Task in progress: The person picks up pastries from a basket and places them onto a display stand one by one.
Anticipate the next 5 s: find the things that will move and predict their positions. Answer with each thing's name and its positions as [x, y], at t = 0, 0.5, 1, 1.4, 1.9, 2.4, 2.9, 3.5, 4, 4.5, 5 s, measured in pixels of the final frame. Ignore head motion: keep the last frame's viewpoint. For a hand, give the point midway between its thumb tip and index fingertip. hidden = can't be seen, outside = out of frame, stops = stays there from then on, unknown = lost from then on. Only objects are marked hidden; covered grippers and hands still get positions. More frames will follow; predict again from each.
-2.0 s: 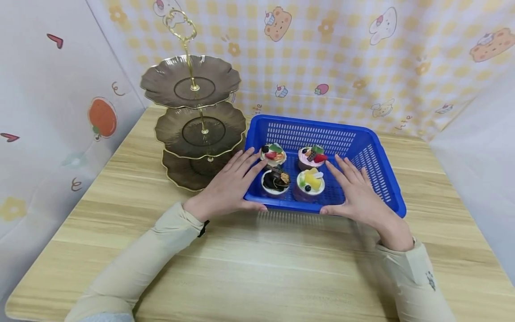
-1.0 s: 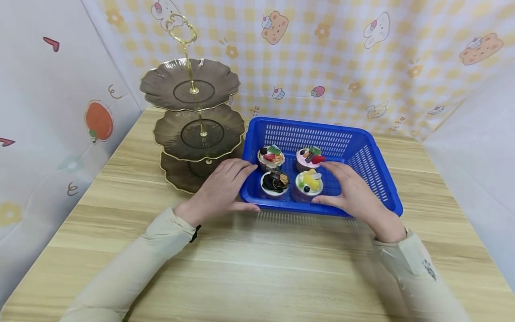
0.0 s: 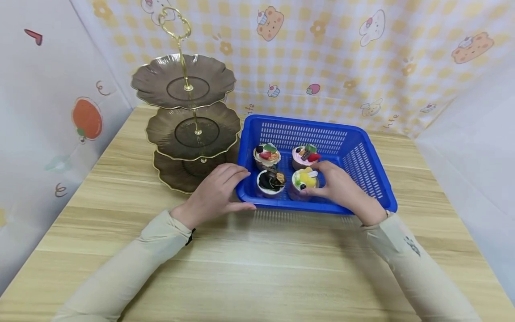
dessert cup with yellow fruit topping: [303, 183] [303, 183] [304, 184] [306, 184] [310, 181] [310, 182] [313, 182] [310, 174] [305, 159] [292, 140] [279, 123]
right hand: [304, 179] [304, 181] [304, 182] [307, 182] [312, 178] [312, 180] [316, 180] [314, 172] [307, 158] [295, 137] [282, 120]

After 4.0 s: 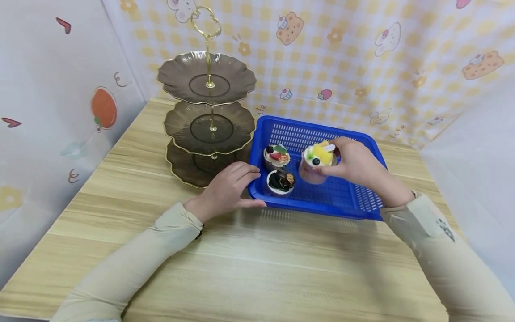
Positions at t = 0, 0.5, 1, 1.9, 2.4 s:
dessert cup with yellow fruit topping: [317, 162] [307, 143] [296, 126] [287, 90] [278, 68]
right hand: [319, 161] [309, 140] [298, 123] [290, 85] [283, 62]

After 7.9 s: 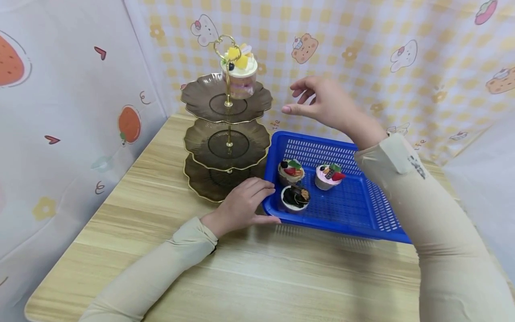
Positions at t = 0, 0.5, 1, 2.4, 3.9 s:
right hand: [285, 98] [291, 122] [293, 135] [298, 187] [294, 197]

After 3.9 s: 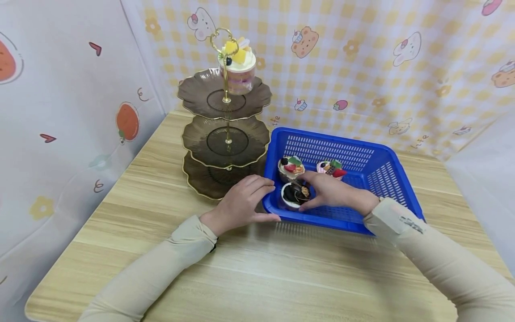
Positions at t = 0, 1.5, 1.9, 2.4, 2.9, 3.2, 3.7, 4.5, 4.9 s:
dessert cup with chocolate topping: [295, 195] [299, 192] [302, 189] [303, 183] [303, 173] [303, 167] [301, 157] [300, 131] [295, 113]
right hand: [294, 195] [300, 190] [303, 186] [304, 181] [305, 171] [305, 165] [305, 154] [306, 128] [302, 108]

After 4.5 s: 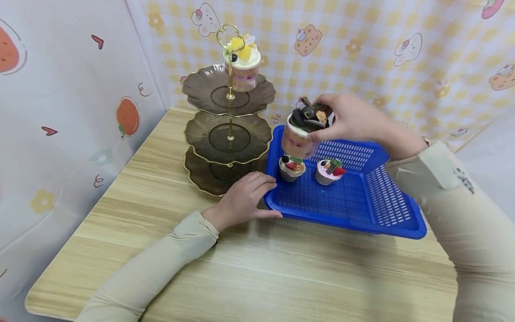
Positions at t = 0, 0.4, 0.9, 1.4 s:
dessert cup with chocolate topping: [305, 129] [301, 111] [295, 88] [283, 73]
right hand: [310, 127] [307, 106] [304, 85] [291, 68]

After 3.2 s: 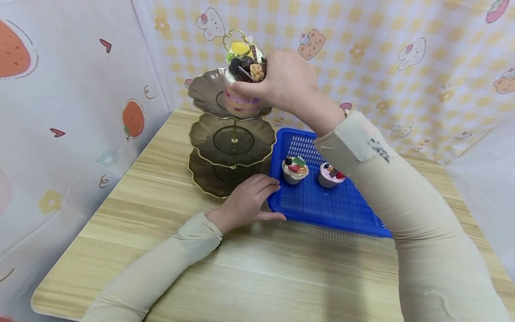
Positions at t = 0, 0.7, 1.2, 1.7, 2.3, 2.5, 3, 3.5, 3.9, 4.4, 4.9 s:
right hand: [246, 81] [246, 78] [247, 78] [257, 77] [274, 80] [281, 83] [290, 100] [293, 114] [294, 127] [297, 141] [297, 151]

